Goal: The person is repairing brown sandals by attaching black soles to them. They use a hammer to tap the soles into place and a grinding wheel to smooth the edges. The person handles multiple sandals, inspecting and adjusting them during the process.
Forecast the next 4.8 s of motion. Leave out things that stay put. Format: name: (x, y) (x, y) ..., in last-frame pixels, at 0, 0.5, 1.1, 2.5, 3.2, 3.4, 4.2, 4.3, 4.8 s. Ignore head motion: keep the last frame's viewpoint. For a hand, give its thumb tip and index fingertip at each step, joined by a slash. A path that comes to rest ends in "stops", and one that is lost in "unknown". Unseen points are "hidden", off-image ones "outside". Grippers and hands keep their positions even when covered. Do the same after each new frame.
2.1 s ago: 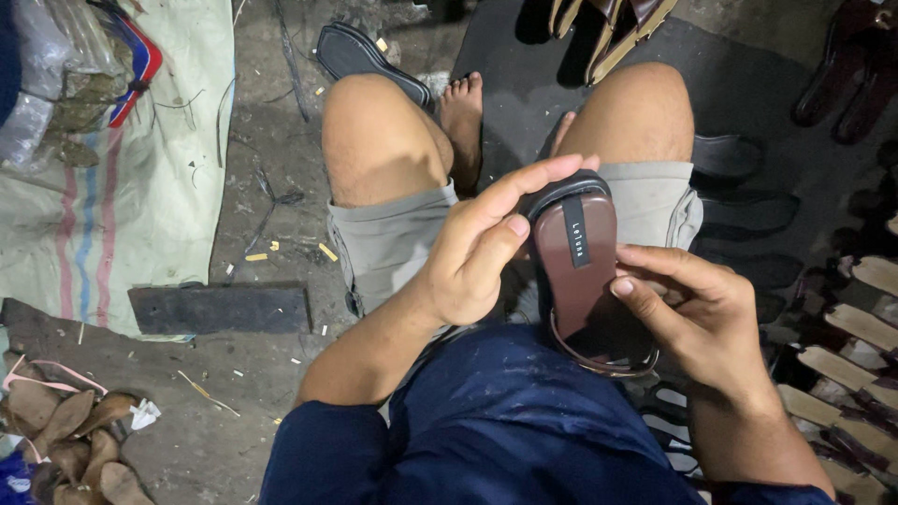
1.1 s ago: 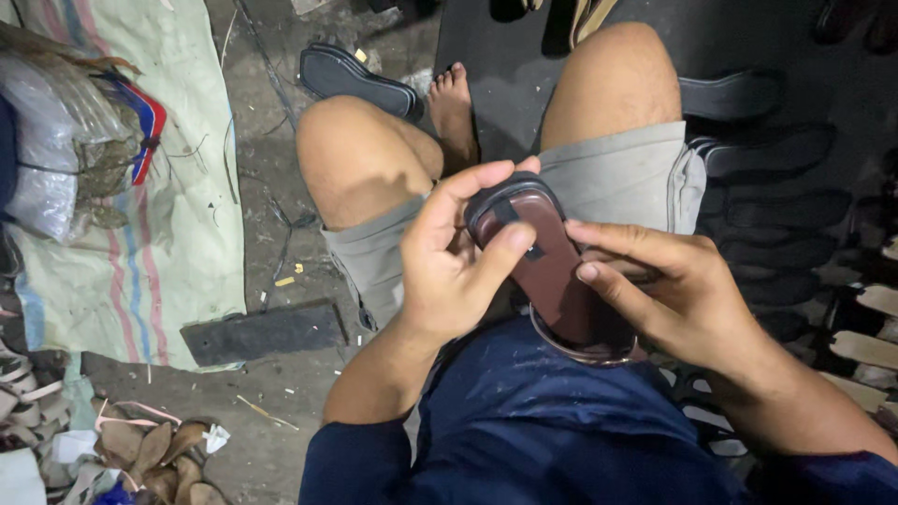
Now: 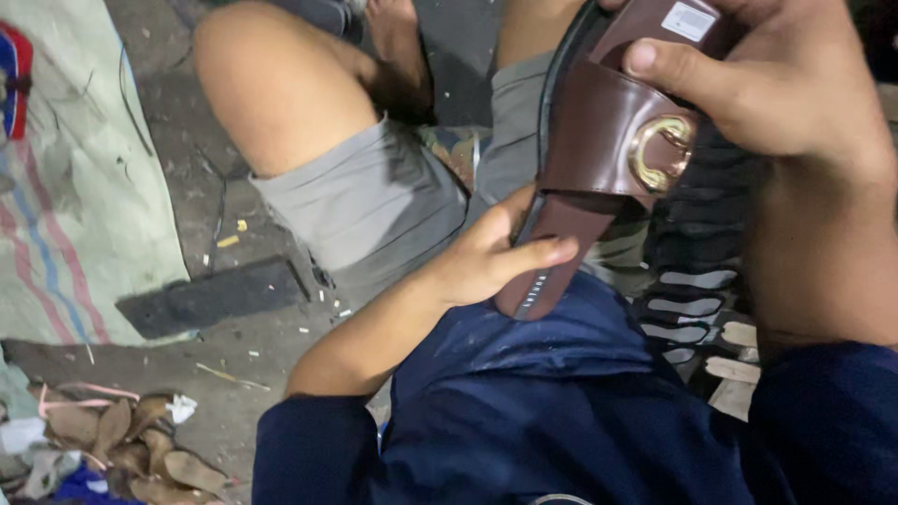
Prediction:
brown sandal with gold buckle and black sole: (606, 147) (614, 161) (601, 133) (566, 195) (563, 106) (563, 96) outside outside (484, 230)
left hand: (563, 250)/(580, 196) (583, 248)/(610, 239) (579, 198)/(578, 132) (490, 174)/(484, 100) (499, 92)/(482, 22) (528, 86)/(518, 48) outside outside (527, 125)/(582, 119)
right hand: (641, 49)/(641, 6) (641, 70)/(633, 33) (621, 90)/(654, 31) (648, 125)/(739, 52) (633, 108)/(628, 43) (599, 76)/(627, 44) outside outside (574, 193)/(572, 136)

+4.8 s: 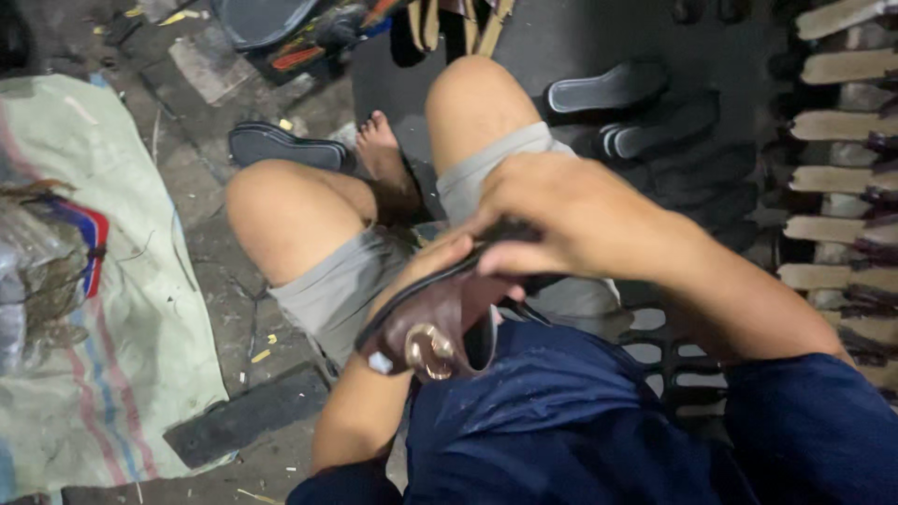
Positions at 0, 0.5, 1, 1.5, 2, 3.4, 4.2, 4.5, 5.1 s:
brown sandal with gold buckle and black sole: (442, 309) (396, 271) (409, 288) (400, 276) (403, 269) (422, 284) (397, 245) (398, 205) (444, 181)
black-handled hammer: (521, 294) (521, 294) (571, 271) (451, 314) (423, 299) (398, 232) (456, 334) (506, 344) (574, 309)
left hand: (461, 228)/(511, 218) (361, 229)/(364, 188) (380, 246)/(292, 209) (378, 247)/(336, 198) (370, 249)/(335, 203) (353, 238)/(357, 199) (332, 219)/(395, 238) (388, 259)/(431, 255) (473, 267)/(495, 261)
right hand: (503, 272)/(491, 233) (550, 299)/(498, 275) (558, 291)/(517, 258) (467, 306)/(466, 292) (454, 319)/(448, 307) (398, 245)/(388, 232) (452, 303)/(447, 285) (482, 309)/(484, 297) (536, 308)/(534, 293)

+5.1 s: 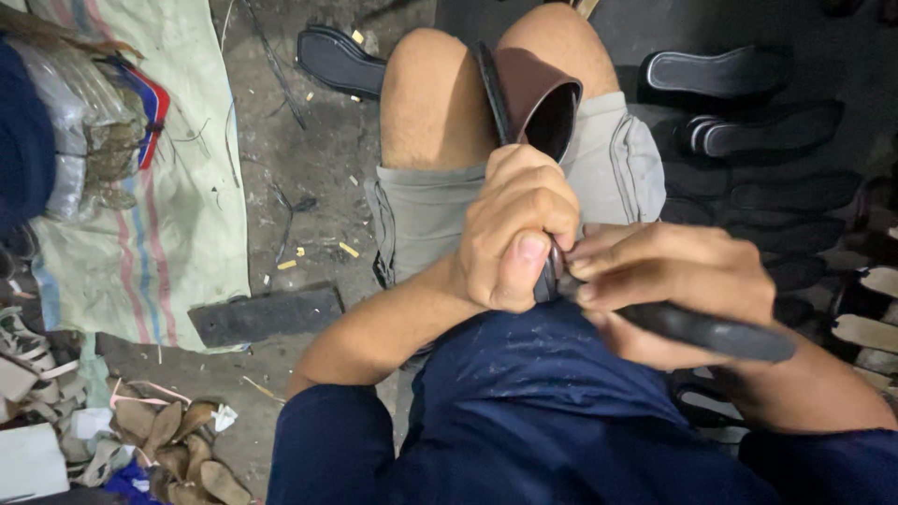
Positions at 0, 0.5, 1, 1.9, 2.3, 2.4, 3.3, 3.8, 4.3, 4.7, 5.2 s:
brown sandal with gold buckle and black sole: (533, 133) (520, 167) (432, 133) (454, 135) (471, 127) (487, 170) (476, 213) (479, 210) (483, 212) (482, 212) (473, 219)
black-handled hammer: (673, 323) (645, 305) (644, 395) (567, 250) (577, 134) (605, 178) (582, 250) (584, 263) (574, 282) (585, 259) (603, 400)
left hand: (543, 241)/(563, 239) (505, 231)/(532, 193) (402, 167)/(468, 158) (416, 217)/(414, 125) (481, 243)/(436, 140) (506, 291)/(421, 164) (463, 217)/(425, 153) (465, 214)/(418, 154) (473, 215)/(421, 151) (463, 211)/(408, 149) (439, 203)/(410, 133)
right hand: (594, 302)/(599, 286) (570, 313)/(564, 296) (574, 411)/(573, 413) (511, 243)/(507, 228) (499, 141)/(503, 130) (511, 192)/(518, 181) (537, 260)/(538, 248) (530, 271)/(536, 256) (518, 281)/(523, 266) (530, 281)/(533, 265) (535, 409)/(536, 397)

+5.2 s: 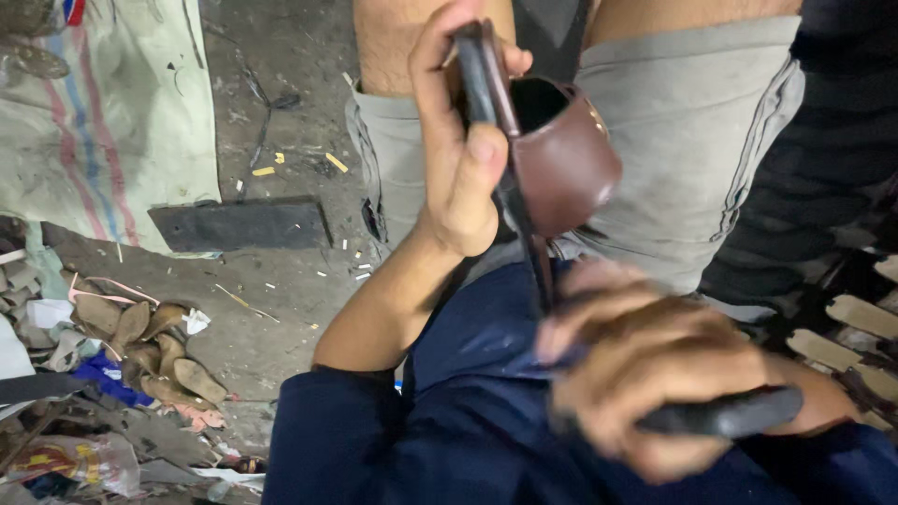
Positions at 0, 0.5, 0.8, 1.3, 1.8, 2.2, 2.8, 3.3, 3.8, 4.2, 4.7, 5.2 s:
brown sandal with gold buckle and black sole: (530, 161) (531, 178) (533, 184) (537, 198) (569, 179) (563, 180) (563, 196) (567, 197) (675, 269) (836, 148) (723, 228) (704, 183)
black-handled hammer: (688, 417) (631, 273) (646, 241) (697, 263) (803, 302) (736, 399) (701, 279) (728, 246) (884, 324) (873, 374) (804, 374) (791, 313)
left hand: (492, 135)/(454, 23) (496, 125)/(498, 70) (500, 114)/(501, 64) (449, 68)/(521, 121) (482, 34)/(556, 101) (466, 17)/(548, 127) (493, 49)/(570, 149) (500, 42)/(569, 135) (677, 192)/(672, 197) (767, 327)/(731, 238) (567, 336)/(767, 162) (579, 283)/(595, 68)
right hand: (593, 412)/(597, 400) (555, 230)/(569, 223) (565, 217)/(576, 196) (588, 240)/(609, 227) (652, 315)/(664, 306) (634, 411)/(645, 403) (597, 250)/(628, 234) (618, 231)/(643, 202) (708, 288)/(753, 249) (719, 304)/(760, 282) (685, 332)/(713, 311) (671, 297)/(690, 273)

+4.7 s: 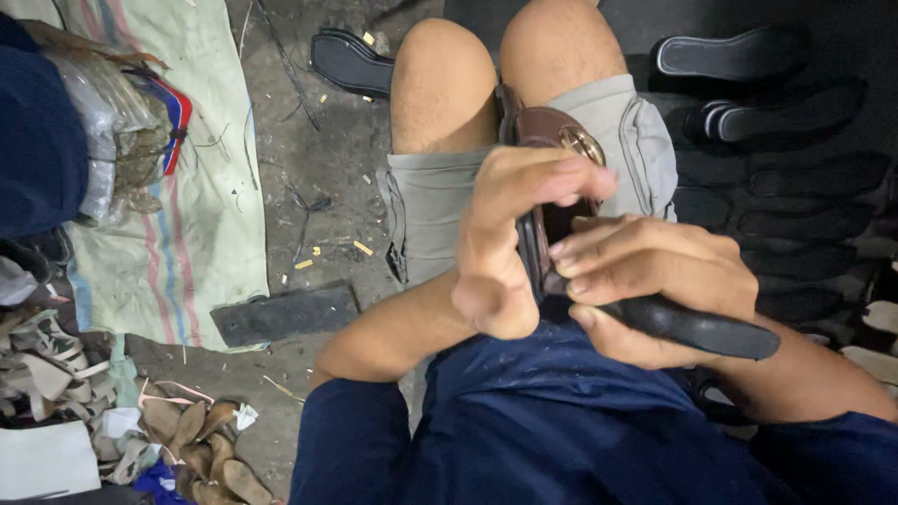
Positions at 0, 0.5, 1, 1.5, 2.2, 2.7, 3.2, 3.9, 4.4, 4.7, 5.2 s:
brown sandal with gold buckle and black sole: (544, 210) (557, 193) (552, 195) (535, 204) (493, 194) (476, 178) (476, 197) (464, 191) (478, 214) (492, 218) (495, 218)
black-handled hammer: (662, 318) (671, 285) (645, 278) (639, 303) (606, 297) (565, 263) (608, 255) (552, 267) (623, 268) (576, 243) (564, 196)
left hand: (464, 300)/(561, 167) (479, 268)/(474, 134) (521, 240)/(502, 159) (518, 206)/(485, 148) (468, 172)/(431, 129) (465, 171)/(424, 129) (459, 178)/(428, 131) (460, 205)/(430, 161) (462, 184)/(448, 136) (487, 188)/(468, 146) (480, 189)/(480, 155)
right hand: (578, 304)/(586, 280) (582, 288)/(589, 266) (579, 285)/(582, 263) (577, 306)/(578, 283) (542, 282)/(546, 264) (501, 248)/(504, 238) (546, 262)/(552, 242) (499, 260)/(508, 247) (576, 257)/(555, 219) (559, 256)/(549, 232) (516, 259)/(527, 265)

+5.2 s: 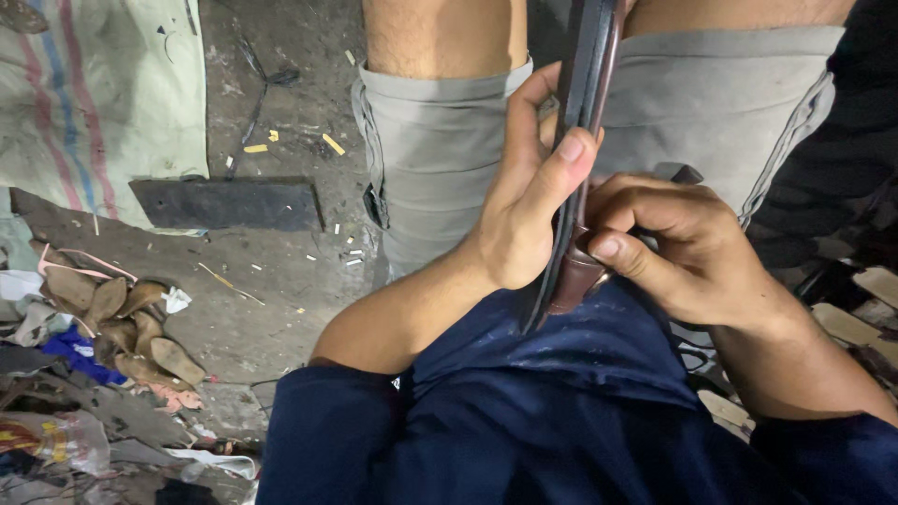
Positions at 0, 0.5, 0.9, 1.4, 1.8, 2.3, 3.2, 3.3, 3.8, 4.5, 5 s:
brown sandal with gold buckle and black sole: (578, 182) (517, 172) (516, 179) (515, 166) (523, 153) (527, 164) (555, 183) (601, 156) (575, 32) (595, 139) (584, 114)
black-handled hammer: (688, 177) (673, 235) (692, 282) (636, 270) (641, 273) (683, 270) (731, 230) stops
left hand: (580, 143)/(568, 79) (505, 125)/(460, 40) (506, 142)/(461, 40) (518, 130)/(472, 41) (528, 134)/(470, 53) (522, 112)/(478, 25) (559, 62)/(574, 33) (547, 73)/outside (514, 81)/outside (552, 93)/outside outside
right hand: (596, 245)/(601, 251) (652, 264)/(651, 210) (619, 283)/(629, 230) (558, 249)/(563, 237) (556, 235)/(561, 234) (602, 235)/(610, 213) (606, 227)/(595, 236) (673, 194)/(631, 200) (672, 241)/(667, 160) (610, 191)/(613, 139) (619, 195)/(618, 153)

